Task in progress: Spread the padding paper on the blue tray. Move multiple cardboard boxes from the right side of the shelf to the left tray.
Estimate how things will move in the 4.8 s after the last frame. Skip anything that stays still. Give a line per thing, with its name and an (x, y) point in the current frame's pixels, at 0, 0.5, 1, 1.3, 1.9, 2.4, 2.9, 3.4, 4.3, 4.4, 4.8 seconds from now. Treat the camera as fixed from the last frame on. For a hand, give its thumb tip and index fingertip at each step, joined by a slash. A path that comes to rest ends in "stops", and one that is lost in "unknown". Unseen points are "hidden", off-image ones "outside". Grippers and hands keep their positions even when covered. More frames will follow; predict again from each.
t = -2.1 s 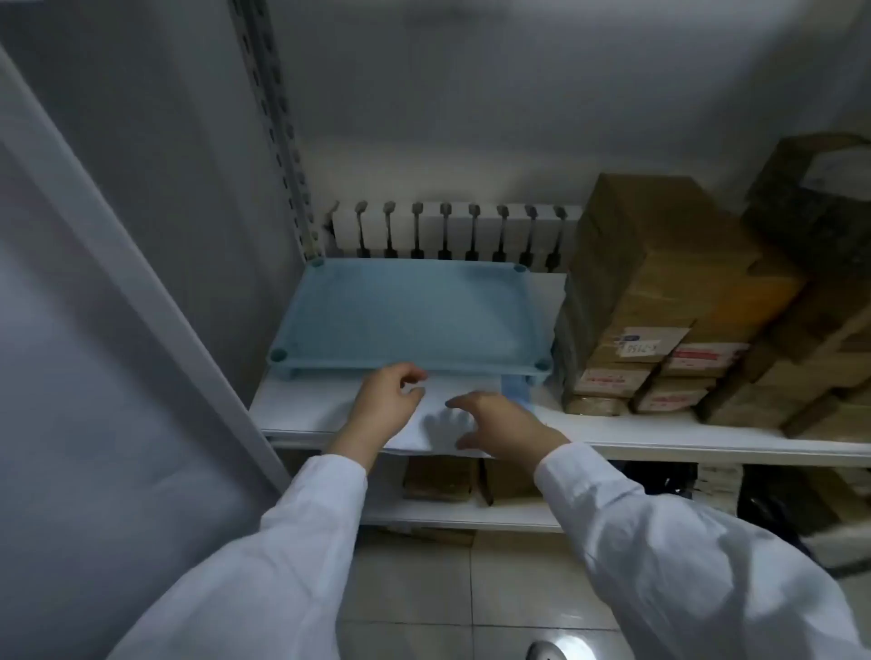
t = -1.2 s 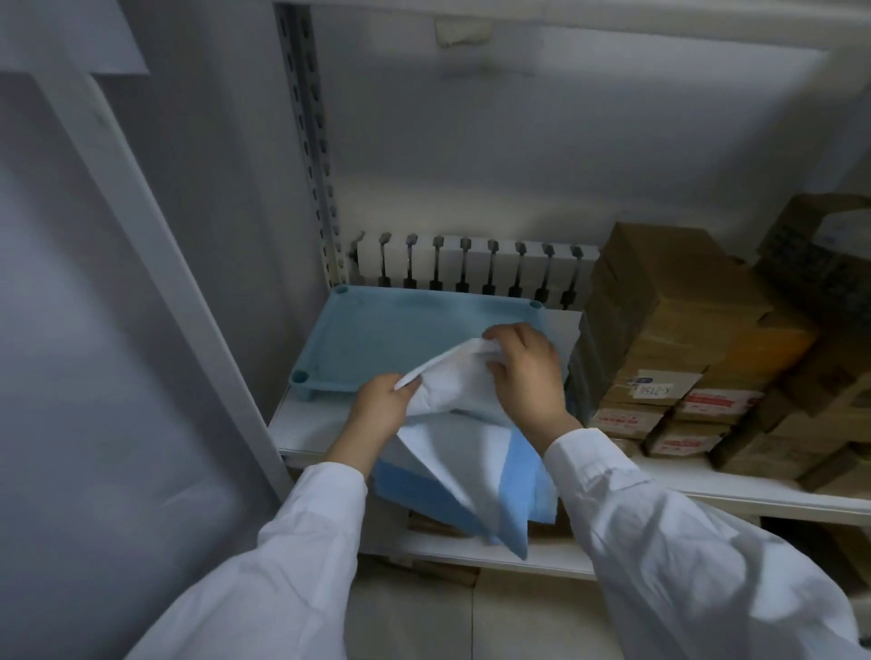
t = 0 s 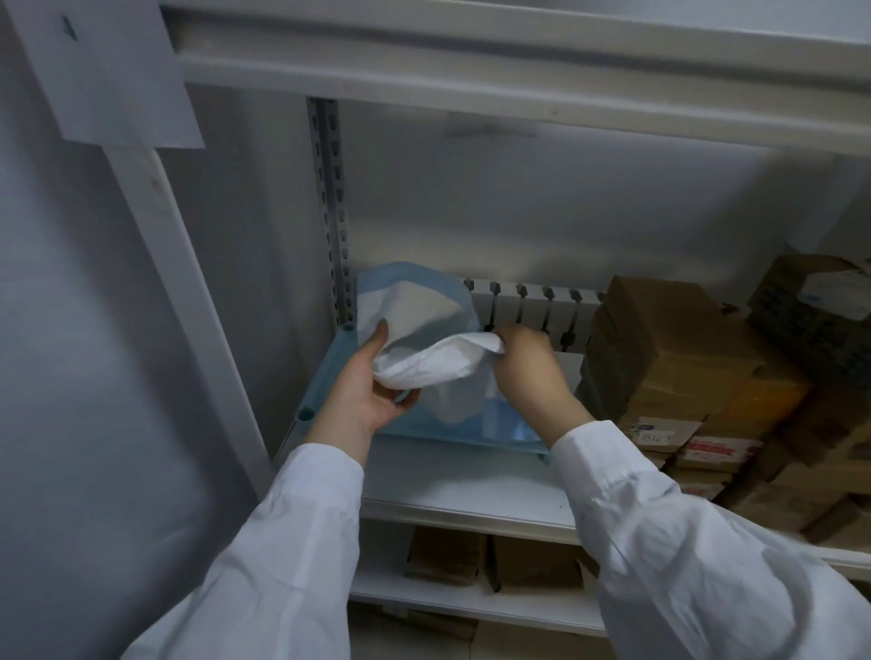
white padding paper with blue border: (433, 354) (455, 302) (442, 374) (437, 377) (433, 389) (430, 405) (433, 404) (432, 411) (425, 416) stops
blue plastic tray: (422, 419) (422, 419) (422, 419) (422, 419) (439, 452) (522, 493) stops
plain brown cardboard box: (670, 343) (670, 343) (670, 343) (670, 343) (670, 343) (670, 343) (670, 343) (670, 343) (670, 343) (670, 343) (694, 347)
left hand: (390, 322)/(405, 340) (397, 339)/(396, 336) (386, 394)/(380, 382) (378, 404)/(351, 407) (402, 446)/(414, 430) (430, 430)/(406, 432) (434, 448)/(403, 422) (438, 476)/(410, 432) (566, 336)/(568, 340) (588, 338)/(582, 340) (655, 304)/(640, 329)
right hand: (505, 346)/(493, 348) (521, 370)/(519, 312) (513, 422)/(501, 388) (493, 450)/(495, 405) (508, 458)/(496, 450) (465, 443)/(474, 428) (448, 458)/(463, 427) (450, 484)/(453, 447) (659, 292)/(664, 257) (698, 295)/(731, 259) (704, 316)/(701, 320)

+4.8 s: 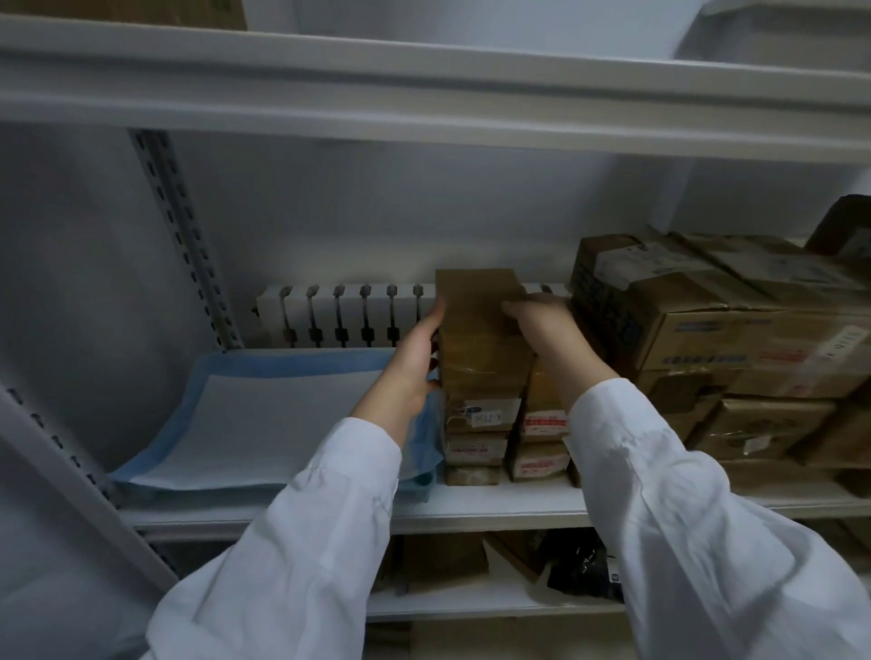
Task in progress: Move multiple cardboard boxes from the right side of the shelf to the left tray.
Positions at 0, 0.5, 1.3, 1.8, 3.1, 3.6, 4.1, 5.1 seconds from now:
plain brown cardboard box: (483, 331) (428, 314) (341, 338) (274, 340) (221, 380) (224, 397) (229, 417) (229, 417)
cardboard box with blue-white label: (482, 412) (482, 412) (460, 377) (371, 338) (284, 356) (264, 357) (228, 354) (209, 359)
left hand: (443, 294)/(455, 319) (388, 315)/(394, 325) (317, 350)/(325, 357) (260, 359)/(262, 358) (202, 380)/(214, 393) (199, 389)/(209, 408) (160, 333)/(204, 348) (367, 373)/(373, 378)
right hand: (501, 300)/(509, 304) (493, 286)/(482, 300) (426, 365)/(487, 320) (342, 325)/(407, 307) (266, 328)/(299, 339) (236, 320)/(285, 326) (208, 329)/(241, 320) (414, 356)/(444, 345)

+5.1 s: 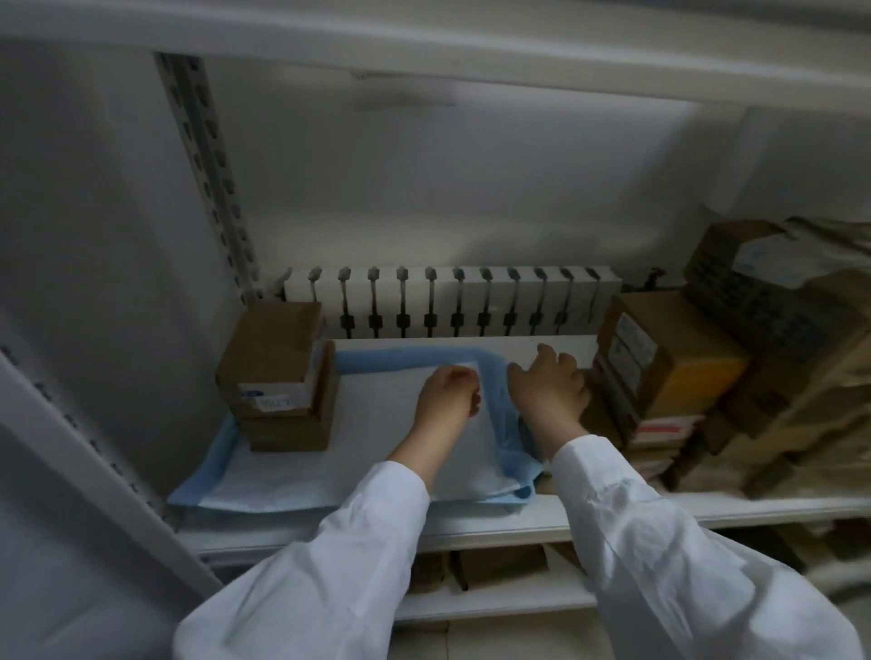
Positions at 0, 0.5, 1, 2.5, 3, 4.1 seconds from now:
cardboard box with red label and scribble: (588, 415) (570, 402) (514, 356) (551, 325) (344, 282) (260, 300)
left hand: (467, 379)/(479, 386) (577, 394)/(560, 397) (505, 359)/(488, 353) (549, 331)/(519, 336) (309, 280)/(309, 286) (222, 295)/(226, 301)
right hand: (518, 359)/(544, 344) (581, 374)/(583, 373) (567, 324)/(581, 320) (622, 304)/(652, 281) (355, 306)/(364, 268) (283, 323)/(285, 297)

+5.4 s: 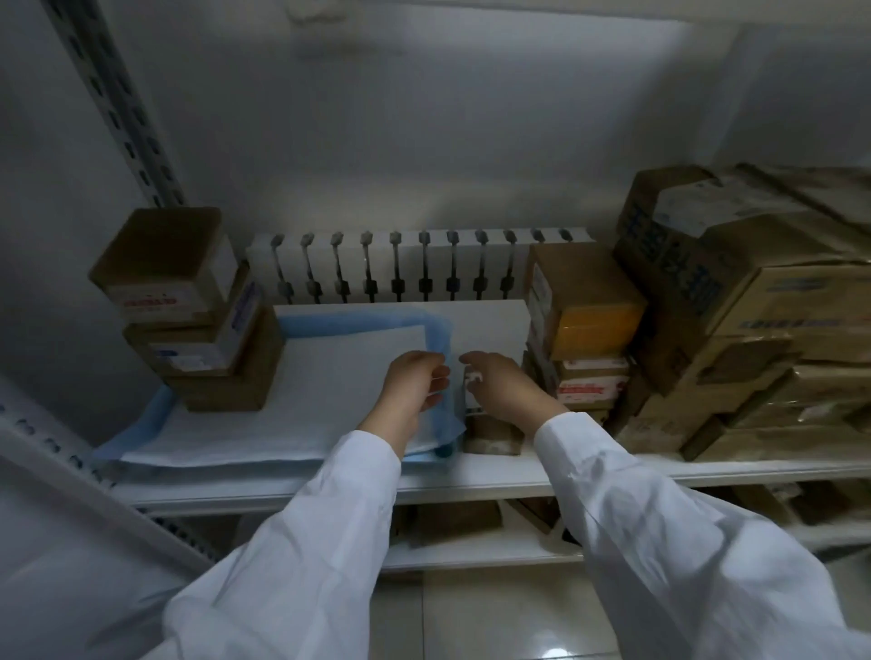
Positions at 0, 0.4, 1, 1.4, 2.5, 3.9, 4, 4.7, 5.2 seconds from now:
small taped box with barcode label: (491, 419) (489, 403) (445, 316) (334, 265) (134, 213) (136, 220) stops
cardboard box with orange tape: (582, 299) (582, 299) (582, 299) (582, 299) (582, 299) (568, 297) (566, 295) (530, 288) (484, 294)
left hand: (439, 357)/(444, 359) (446, 376)/(451, 376) (441, 341)/(430, 345) (326, 300)/(303, 285) (74, 207)/(84, 206) (494, 310)/(488, 317) (519, 308)/(503, 324) (492, 298)/(511, 304) (441, 313)/(475, 313)
right hand: (465, 374)/(458, 358) (479, 441)/(459, 398) (434, 349)/(428, 307) (345, 297)/(367, 266) (150, 250)/(140, 219) (546, 267)/(581, 243) (554, 275)/(593, 244) (589, 247)/(576, 241) (554, 279)/(568, 274)

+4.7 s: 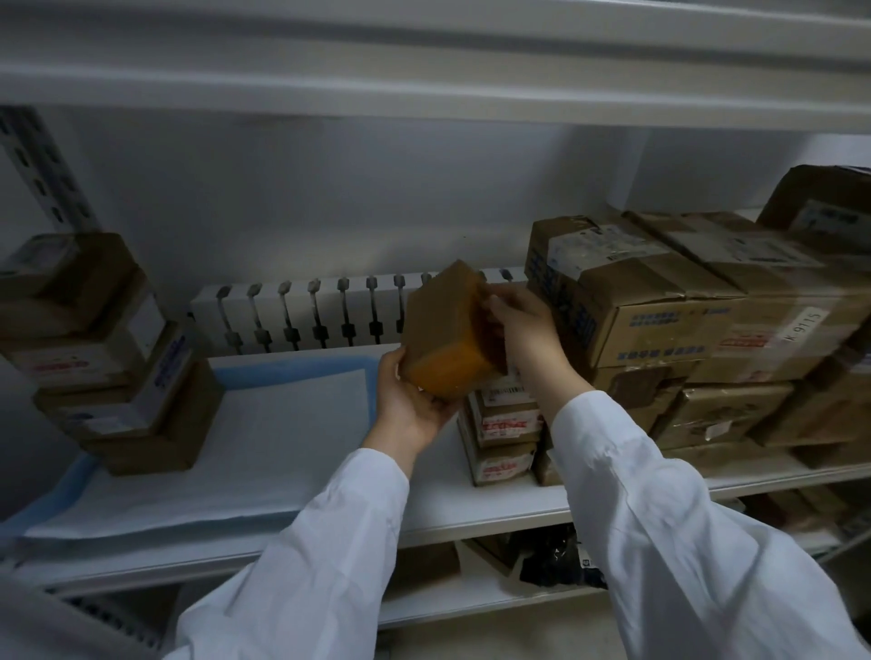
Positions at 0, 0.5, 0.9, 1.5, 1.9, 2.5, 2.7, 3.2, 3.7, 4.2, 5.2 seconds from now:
cardboard box with orange tape: (452, 331) (409, 339) (402, 344) (357, 338) (304, 349) (234, 403) (229, 418) (219, 426) (229, 428) stops
cardboard box with red-printed tape: (505, 412) (505, 412) (492, 387) (448, 328) (408, 308) (277, 346) (247, 355) (224, 366) (196, 370) (195, 361) (180, 368)
left hand: (411, 343)/(434, 347) (364, 360)/(400, 358) (354, 368)/(393, 365) (321, 371)/(343, 364) (273, 381)/(293, 375) (209, 401)/(234, 406) (199, 399)/(224, 408) (189, 413)/(209, 418) (178, 396)/(213, 387) (180, 373)/(223, 368) (210, 371)/(229, 378)
right hand: (493, 293)/(485, 287) (469, 322)/(487, 316) (464, 393)/(498, 356) (462, 326)/(472, 314) (457, 319)/(414, 317) (309, 335)/(297, 360) (274, 344)/(273, 357) (241, 354)/(251, 369) (200, 349)/(212, 367) (233, 356)/(227, 367) (235, 364)/(244, 373)

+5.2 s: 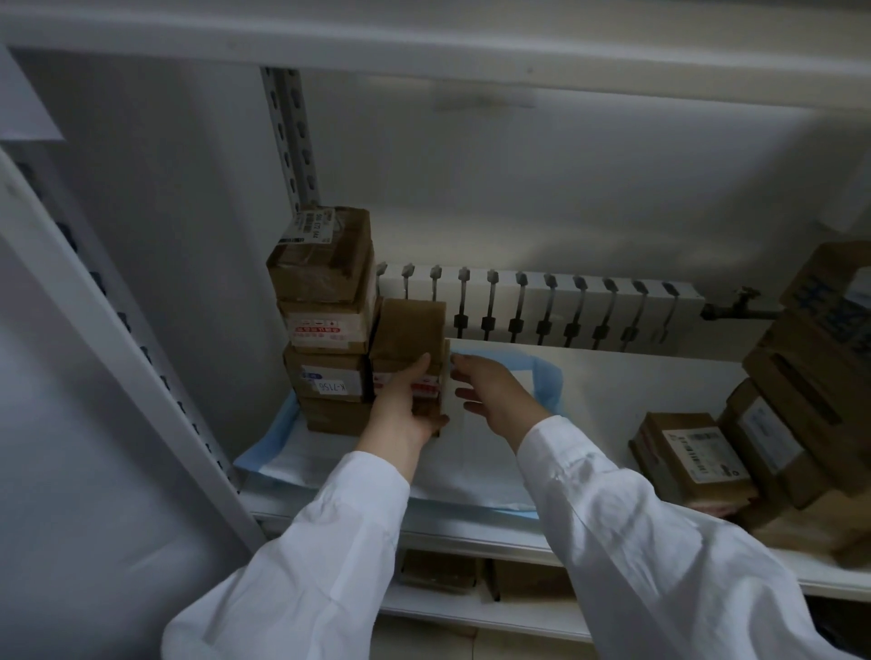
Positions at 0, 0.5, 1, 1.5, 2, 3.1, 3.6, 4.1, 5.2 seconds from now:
cardboard box with red-printed tape: (408, 347) (420, 363) stops
small box with shipping label and red tape: (694, 463) (694, 463) (702, 467) (684, 465) (659, 380) (418, 303) stops
larger cardboard box with blue print: (833, 299) (833, 299) (833, 299) (833, 299) (833, 299) (833, 299) (833, 299) (833, 299) (785, 312)
left hand: (432, 355)/(438, 362) (543, 411)/(560, 415) (651, 464)/(662, 473) (681, 473)/(670, 478) (645, 422)/(637, 402) (392, 306)/(392, 315) (466, 316)/(451, 297) (699, 351)/(723, 354) outside
right hand: (454, 351)/(450, 360) (591, 379)/(583, 373) (664, 435)/(707, 427) (672, 441)/(688, 432) (684, 386)/(688, 367) (441, 324)/(432, 303) (533, 298)/(516, 283) (856, 253)/(819, 237) outside

